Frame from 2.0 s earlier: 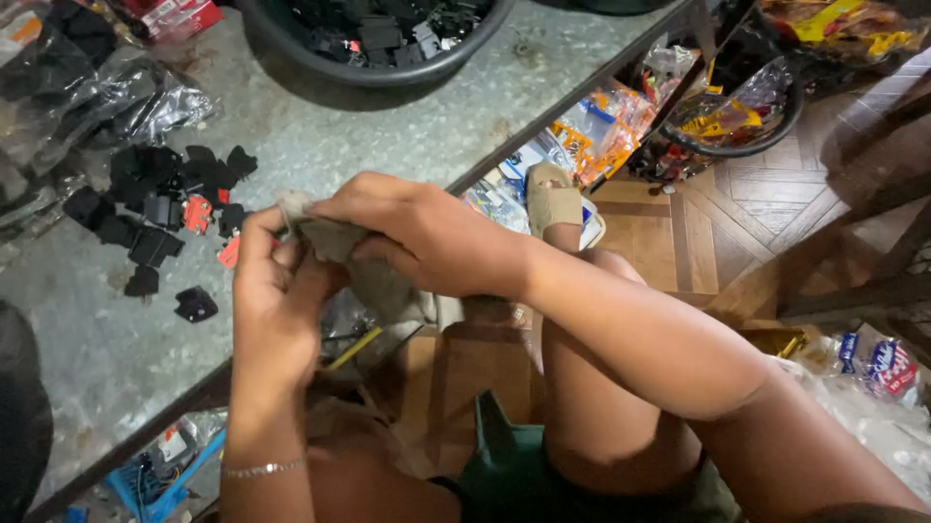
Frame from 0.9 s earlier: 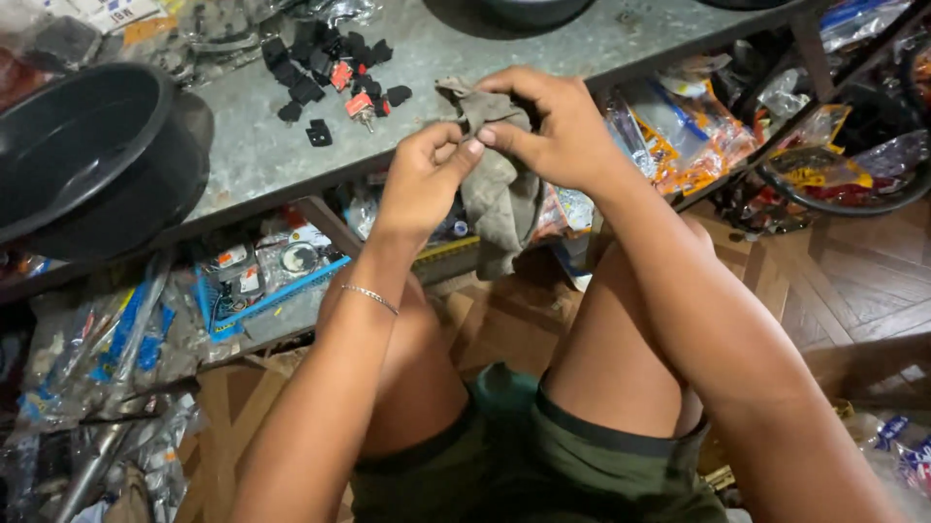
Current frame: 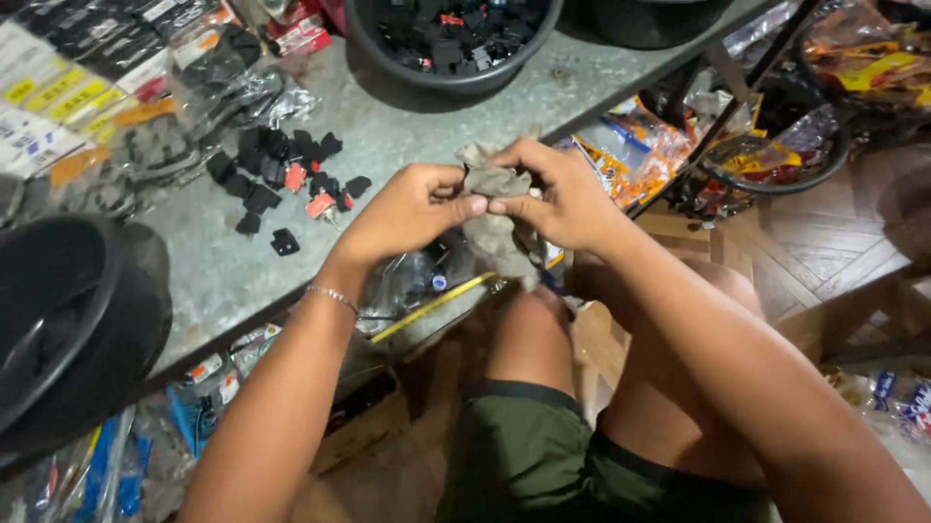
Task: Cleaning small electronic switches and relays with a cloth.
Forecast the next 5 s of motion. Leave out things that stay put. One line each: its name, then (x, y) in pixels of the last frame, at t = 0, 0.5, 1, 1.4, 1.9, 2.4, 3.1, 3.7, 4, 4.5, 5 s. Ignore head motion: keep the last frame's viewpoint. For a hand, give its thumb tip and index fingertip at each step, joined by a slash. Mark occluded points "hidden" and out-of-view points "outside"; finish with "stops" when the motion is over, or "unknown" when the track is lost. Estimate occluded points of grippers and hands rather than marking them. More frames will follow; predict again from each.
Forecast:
grey-beige cloth: (499, 215) (435, 133) (450, 148) (460, 158) (429, 141) (433, 134) (428, 113) (440, 143) (451, 144) (456, 106) (445, 140)
black plastic switch: hidden hidden hidden (428, 144) (402, 120) (403, 109) (405, 93) (416, 102) (426, 100) (427, 92) (415, 71)
left hand: (476, 208)/(444, 216) (406, 115)/(406, 107) (370, 56)/(372, 52) (441, 155)/(434, 128) (417, 131)/(420, 111) (421, 133)/(426, 98) (404, 104)/(406, 95) (413, 112)/(414, 110) (417, 108)/(424, 110) (419, 105)/(424, 99) (407, 89)/(407, 79)
right hand: (500, 207)/(498, 171) (440, 115)/(442, 70) unknown

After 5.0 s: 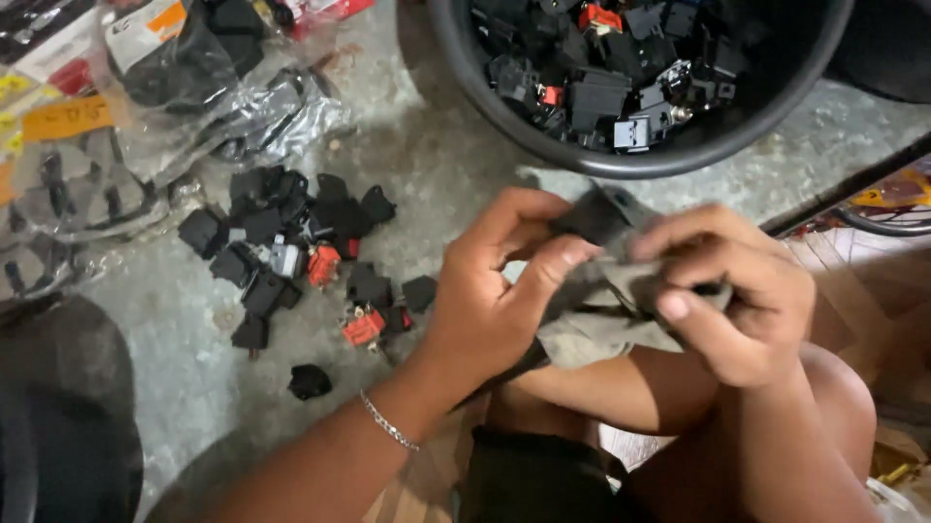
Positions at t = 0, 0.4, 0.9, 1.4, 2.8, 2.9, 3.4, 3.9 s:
grey-beige cloth: (604, 317) (640, 341) (714, 328) (679, 303) (632, 316) (630, 317) (636, 305) (631, 324)
black plastic switch: (596, 221) (649, 304) hidden hidden hidden hidden hidden hidden
small black switch: hidden hidden hidden (485, 241) hidden hidden (571, 279) (616, 311)
left hand: (576, 257)/(572, 226) (583, 352)/(602, 282) (370, 255)/(372, 190) (490, 261)/(514, 203) (618, 343)/(635, 300) (622, 339)/(636, 303) (583, 296)/(579, 266) (603, 308)/(625, 285)
right hand: (664, 304)/(672, 306) (706, 329)/(695, 321) (733, 270)/(776, 161) (745, 268)/(712, 235) (628, 348)/(612, 343) (635, 339)/(616, 347) (638, 316)/(637, 269) (627, 311)/(621, 287)

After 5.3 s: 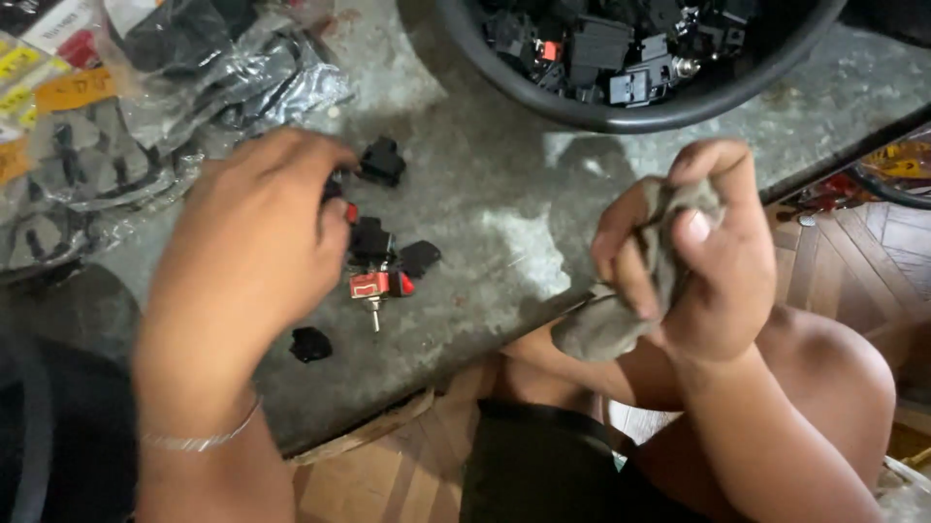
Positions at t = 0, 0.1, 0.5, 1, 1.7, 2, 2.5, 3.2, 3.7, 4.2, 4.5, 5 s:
grey-beige cloth: (640, 276) (625, 281) (587, 305) (608, 237) (572, 258) (569, 266) (581, 278) (623, 229) (594, 274) (605, 289) (598, 293) (606, 230)
black rocker switch: (383, 161) (383, 161) (396, 163) (532, 217) (538, 229) (540, 234) (545, 244) (571, 197) (570, 229) (577, 260) (572, 260) (579, 242)
left hand: (329, 208)/(345, 157) (344, 202)/(349, 141) (387, 184)/(386, 143) (558, 259)/(549, 200) (544, 266)/(572, 120) (528, 257)/(570, 125) (550, 295)/(605, 162) (538, 216)/(550, 142) (535, 245)/(567, 187) (553, 278)/(575, 227) (553, 292)/(586, 222) (557, 294)/(580, 206)
right hand: (690, 216)/(692, 182) (672, 233)/(656, 214) (614, 263)/(548, 232) (685, 217)/(681, 151) (548, 305)/(531, 187) (550, 301)/(524, 212) (586, 242)/(572, 208) (679, 218)/(677, 160) (586, 271)/(595, 199) (609, 288)/(603, 247) (623, 254)/(602, 227) (618, 238)/(637, 219)

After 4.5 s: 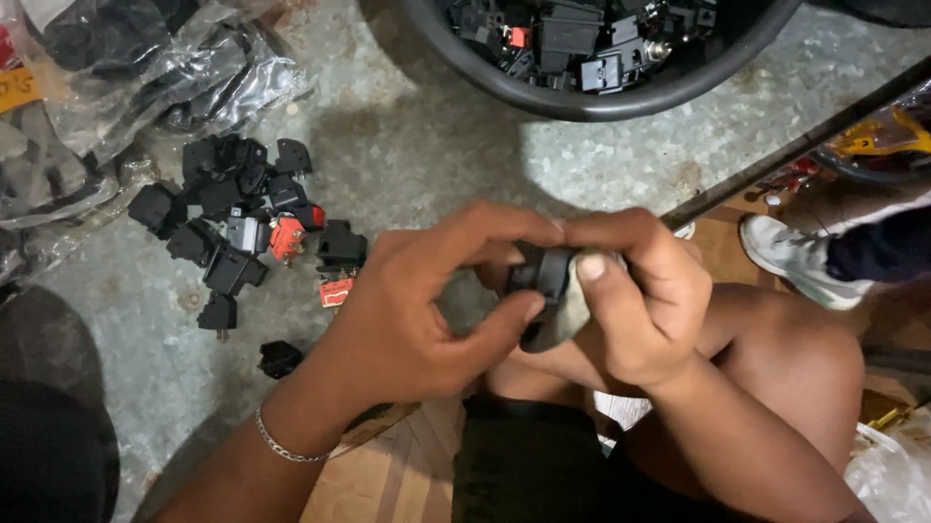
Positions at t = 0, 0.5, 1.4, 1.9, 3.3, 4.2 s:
grey-beige cloth: (570, 305) (574, 243) (568, 295) (583, 300) (576, 241) (569, 282)
black rocker switch: (541, 275) (548, 257) (530, 263) (524, 255) hidden hidden
black switch with white symbol: (340, 245) (340, 245) (340, 245) (340, 245) hidden (518, 278)
left hand: (523, 309)/(551, 239) (527, 311)/(544, 223) (535, 289)/(554, 233) (549, 321)/(532, 226) (334, 274)/(338, 246) (537, 309)/(508, 254)
right hand: (592, 266)/(571, 240) (586, 250)/(603, 232) (593, 264)/(578, 216) (600, 297)/(610, 230) (614, 270)/(632, 146) (568, 280)/(597, 248)

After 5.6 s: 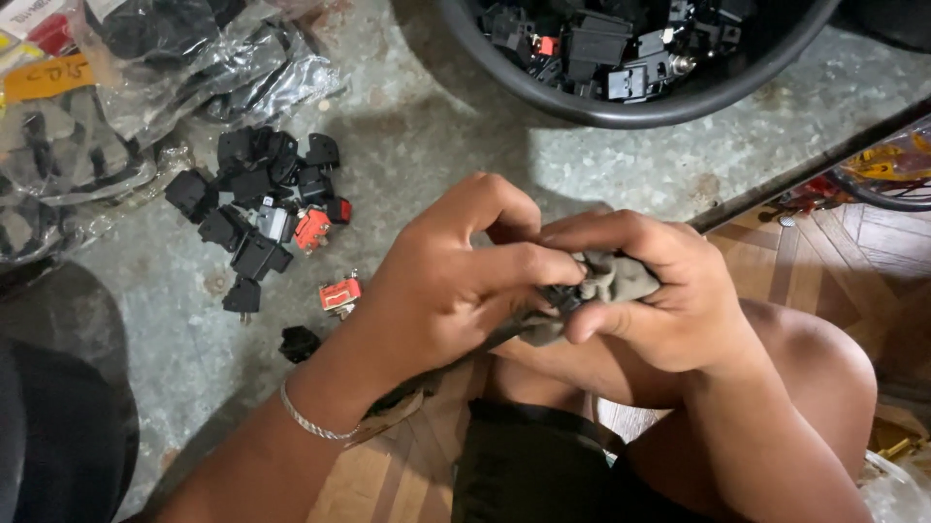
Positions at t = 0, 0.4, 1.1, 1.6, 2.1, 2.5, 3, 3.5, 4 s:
grey-beige cloth: (604, 286) (609, 284) (614, 260) (511, 212) (622, 246) (591, 263) (602, 288) (673, 301) (677, 282)
black switch with white symbol: (561, 296) (563, 303) (542, 203) (521, 200) (499, 196) (520, 190) (547, 243) (738, 272) (711, 213)
left hand: (548, 288)/(574, 272) (555, 306)/(572, 282) (524, 241)/(534, 192) (512, 265)/(523, 200) (502, 226)/(483, 177) (509, 242)/(486, 187) (545, 294)/(517, 242) (432, 223)/(450, 213) (408, 260)/(417, 242)
right hand: (561, 339)/(560, 244) (588, 334)/(572, 253) (643, 235)/(658, 194) (543, 280)/(505, 212) (642, 218)/(646, 167) (591, 271)/(585, 224) (600, 294)/(590, 262) (811, 211)/(757, 219) (781, 193)/(725, 182)

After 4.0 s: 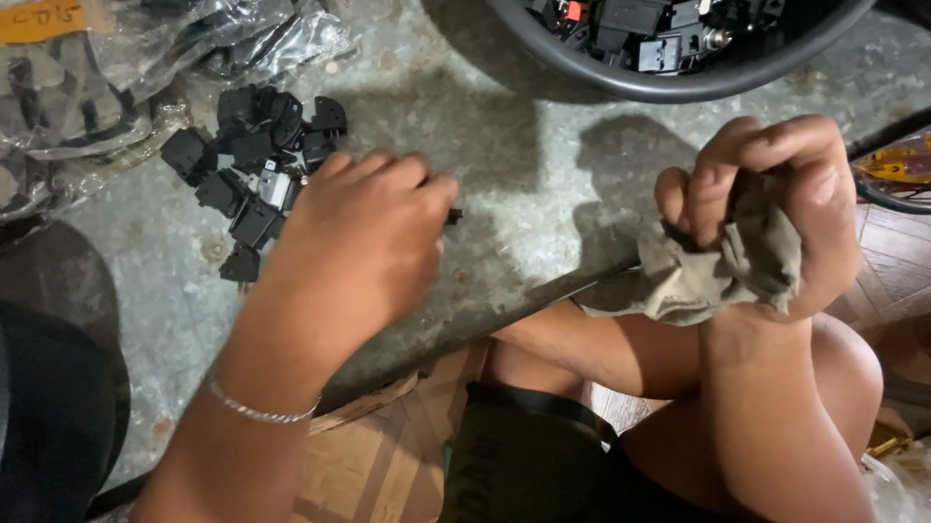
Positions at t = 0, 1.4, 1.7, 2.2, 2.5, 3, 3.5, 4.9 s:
grey-beige cloth: (706, 269) (575, 242) (588, 244) (617, 225) (651, 218) (633, 279) (638, 301) (676, 204)
black switch with metal pins: (451, 216) hidden hidden hidden (561, 180) (581, 195) (623, 242) hidden
grey and black switch: (276, 187) (276, 187) (276, 187) (276, 187) (276, 187) (276, 187) (276, 187) (467, 156)
left hand: (420, 239)/(429, 221) (539, 271)/(577, 121) (533, 262)/(596, 162) (552, 259)/(599, 153) (531, 209)/(531, 108) (543, 203)/(542, 183) (571, 264)/(582, 241) (459, 182)/(475, 122)
right hand: (825, 178)/(764, 165) (592, 267)/(583, 218) (593, 248)/(611, 243) (622, 226)/(637, 186) (662, 250)/(652, 199) (629, 262)/(627, 231) (680, 267)/(652, 268) (707, 209)/(749, 133)

